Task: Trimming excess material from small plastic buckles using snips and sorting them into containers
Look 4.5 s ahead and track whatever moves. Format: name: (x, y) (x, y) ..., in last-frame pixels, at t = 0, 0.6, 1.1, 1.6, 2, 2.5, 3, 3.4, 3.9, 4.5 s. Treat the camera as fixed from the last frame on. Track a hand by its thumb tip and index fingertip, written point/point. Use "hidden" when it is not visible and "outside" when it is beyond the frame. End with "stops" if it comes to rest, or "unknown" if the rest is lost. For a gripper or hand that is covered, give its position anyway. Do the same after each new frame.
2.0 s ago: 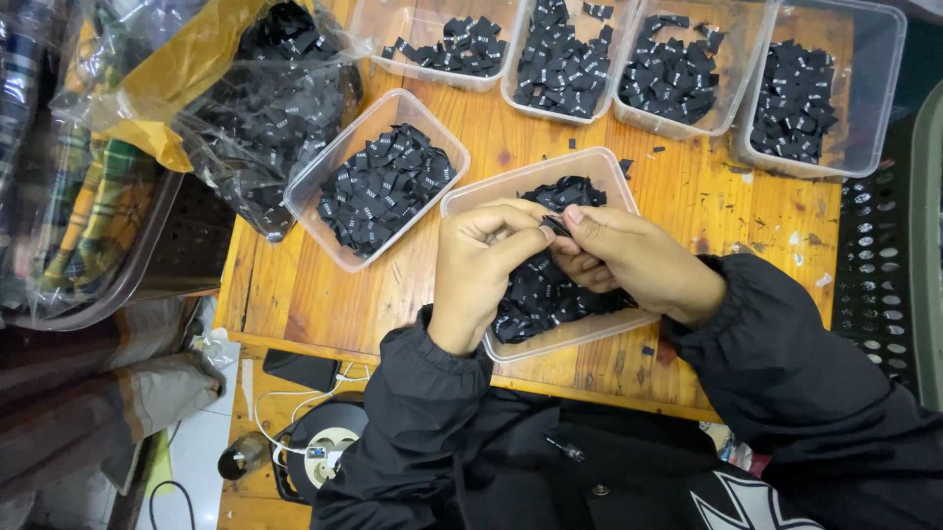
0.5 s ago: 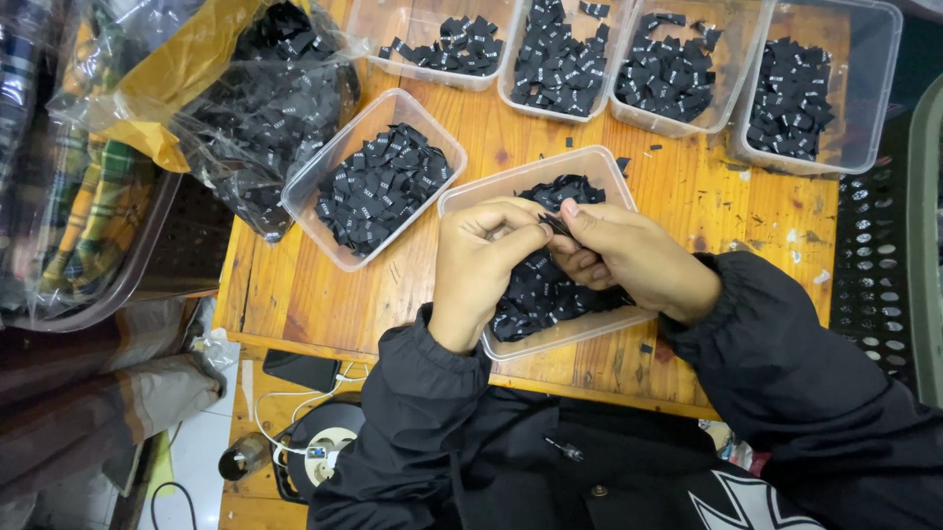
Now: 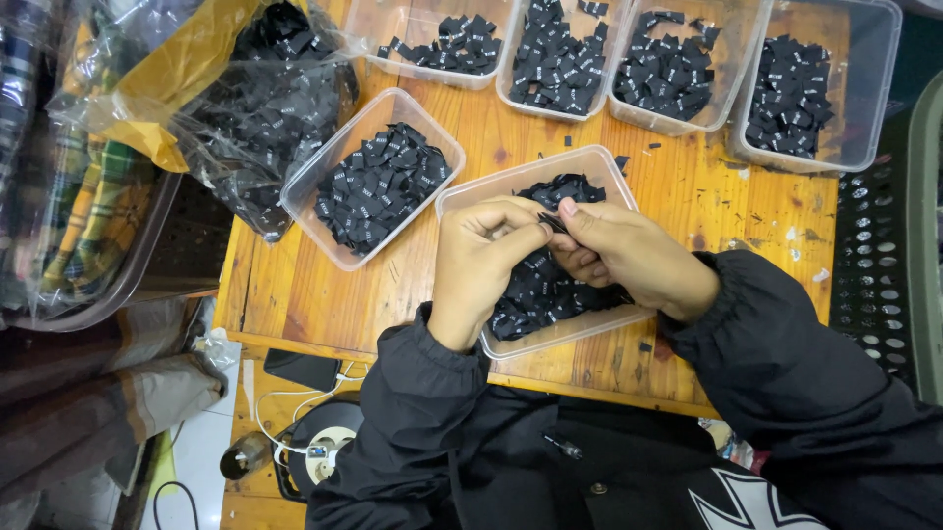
black thread snips: (567, 231) (569, 204) (601, 201) (597, 164) (593, 184) (601, 178) (612, 45) (620, 40) (597, 128) (610, 112)
small black piece with white print: (545, 219) (546, 209) (556, 221) (557, 201) (554, 192) (561, 207) (578, 52) hidden hidden hidden
small black piece with white print: hidden hidden hidden hidden hidden hidden hidden hidden (524, 144) (501, 142)
left hand: (552, 228)/(547, 230) (550, 217)/(550, 217) (565, 229)/(560, 213) (547, 219)/(552, 193) (544, 195)/(546, 206) (558, 224)/(553, 217) (516, 263)/(535, 264) (543, 187)/(555, 171) (510, 148)/(515, 129) (501, 151)/(506, 126)
right hand: (558, 195)/(564, 249) (569, 180)/(573, 231) (553, 212)/(550, 206) (570, 181)/(575, 190) (555, 194)/(550, 204) (569, 183)/(569, 198) (579, 42)/(595, 78) (564, 42)/(556, 49) (547, 148)/(541, 135) (572, 135)/(563, 127)

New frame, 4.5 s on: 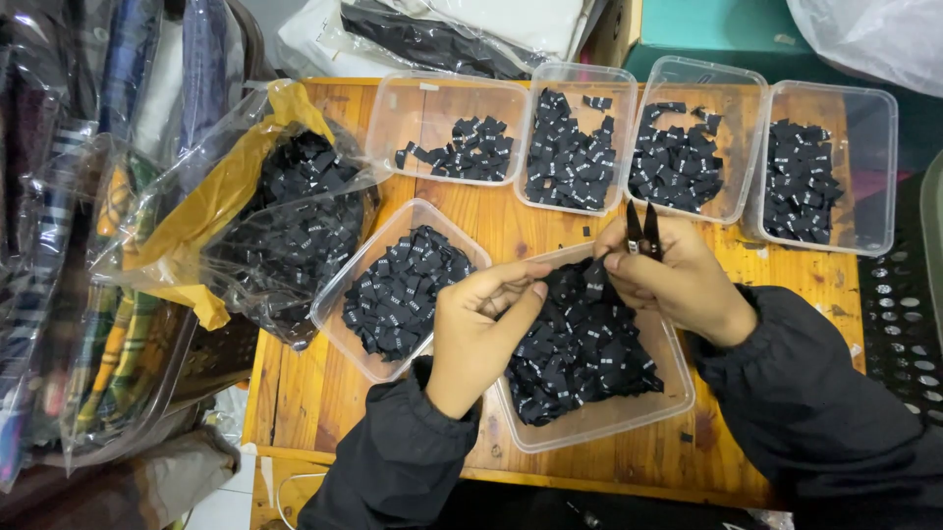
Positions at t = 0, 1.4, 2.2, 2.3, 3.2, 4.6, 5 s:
black thread snips: (642, 238) (623, 289) (577, 291) (576, 292) (576, 291) (576, 282) (622, 260)
small black piece with white print: (542, 280) (540, 270) (553, 278) (551, 279) (553, 278) (553, 275) (562, 279)
left hand: (543, 288)/(546, 265) (534, 276)/(540, 266) (548, 289)/(550, 282) (550, 290)/(552, 282) (552, 289)/(553, 279) (553, 283)/(557, 272) (561, 284)/(566, 266)
right hand: (606, 259)/(597, 252) (611, 255)/(597, 312) (577, 271)/(567, 322) (577, 271)/(570, 322) (574, 267)/(580, 318) (583, 261)/(581, 314) (575, 278)/(570, 262)

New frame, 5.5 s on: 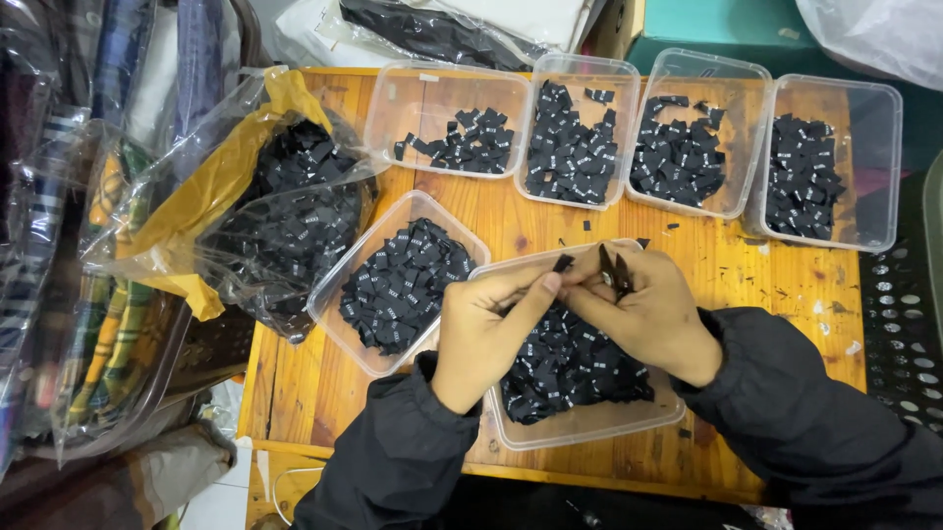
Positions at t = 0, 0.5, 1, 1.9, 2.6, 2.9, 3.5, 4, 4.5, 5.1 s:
black thread snips: (614, 274) (617, 254) (572, 285) (572, 285) (571, 286) (571, 286) (601, 256) (605, 252) (562, 260) (581, 247)
small black piece with white print: (563, 265) (561, 277) (539, 267) (548, 274) (549, 278) (549, 279) (548, 272) (564, 271) (502, 282) hidden
left hand: (563, 278)/(570, 270) (558, 290)/(558, 281) (536, 283)/(533, 281) (545, 292)/(543, 283) (549, 292)/(545, 287) (552, 295)/(548, 290) (541, 281)/(549, 272) (566, 322)/(567, 322) (557, 350)/(551, 347) (563, 326)/(578, 322)
right hand: (556, 291)/(561, 280) (572, 276)/(566, 266) (568, 258)/(548, 285) (563, 254)/(566, 316) (563, 255)/(580, 314) (563, 252)/(582, 315) (567, 271)/(556, 270) (572, 260)/(561, 266) (508, 284)/(499, 276) (534, 256)/(514, 253)

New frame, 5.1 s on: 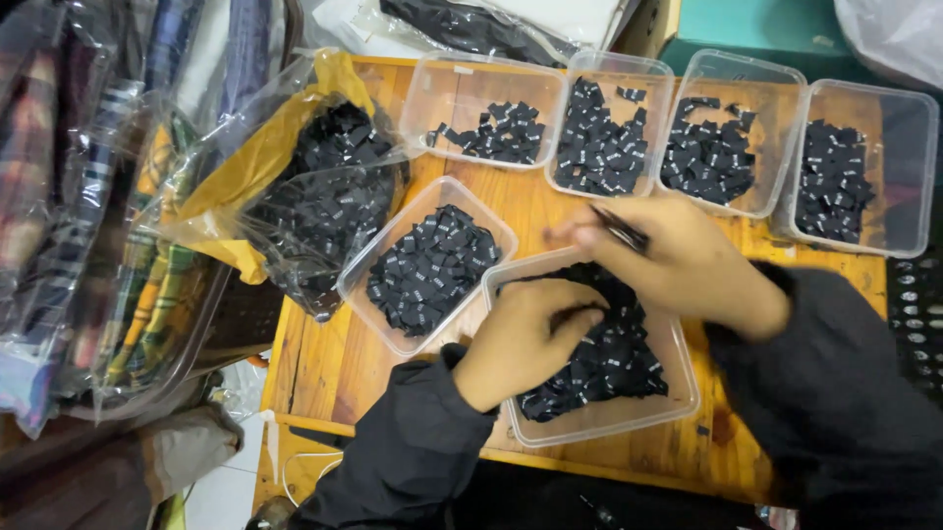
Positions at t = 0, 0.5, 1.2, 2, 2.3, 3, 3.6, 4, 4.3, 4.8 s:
black thread snips: (622, 231) (667, 287) (671, 280) (665, 267) (661, 267) (654, 277) (659, 287) (620, 298) (624, 299) (611, 295)
small black piece with white print: hidden (585, 277) (575, 271) (612, 270) (611, 266) (601, 279) (594, 279) stops
left hand: (595, 312)/(610, 309) (586, 290)/(591, 283) (577, 279)/(589, 283) (579, 287)/(597, 309) (621, 319)/(606, 242) (595, 283)/(602, 280) (596, 289)/(598, 274) (587, 280)/(590, 271) (584, 282)/(583, 271) (592, 282)/(590, 269)
right hand: (576, 236)/(552, 236) (623, 293)/(618, 288) (633, 288)/(617, 289) (626, 279)/(615, 284) (622, 284)/(606, 288) (605, 280)/(600, 287) (657, 256)/(607, 285) (619, 276)/(589, 308) (624, 270)/(591, 311) (618, 274)/(606, 323)

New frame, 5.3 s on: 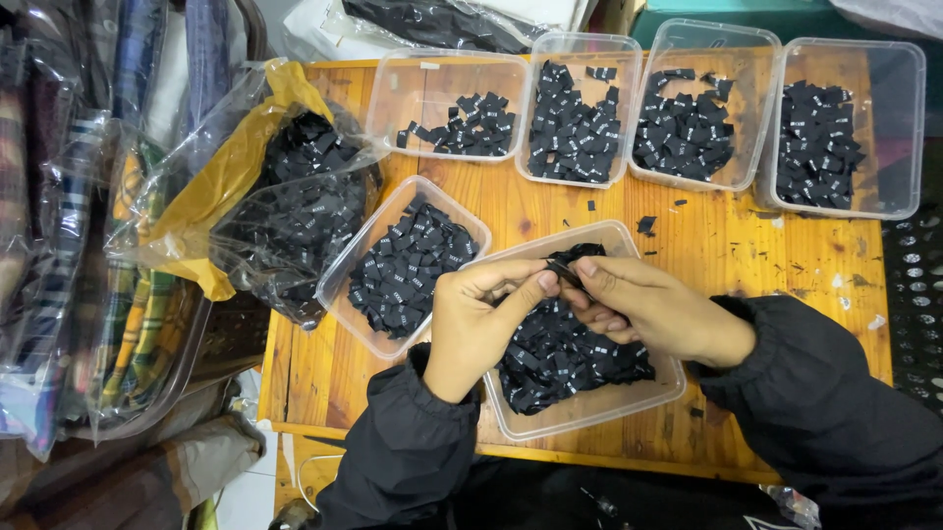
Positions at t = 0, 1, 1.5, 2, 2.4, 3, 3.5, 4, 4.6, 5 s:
black thread snips: (578, 283) (575, 281) (576, 283) (575, 283) (575, 283) (575, 283) (575, 284) (589, 254) (607, 259) (617, 241)
right hand: (579, 257)/(579, 312) (578, 256)/(584, 309) (576, 258)/(585, 310) (574, 256)/(587, 311) (573, 260)/(587, 314) (574, 258)/(587, 312) (575, 258)/(585, 311) (593, 244)/(570, 278) (562, 278)/(559, 271) (584, 252)/(572, 257)

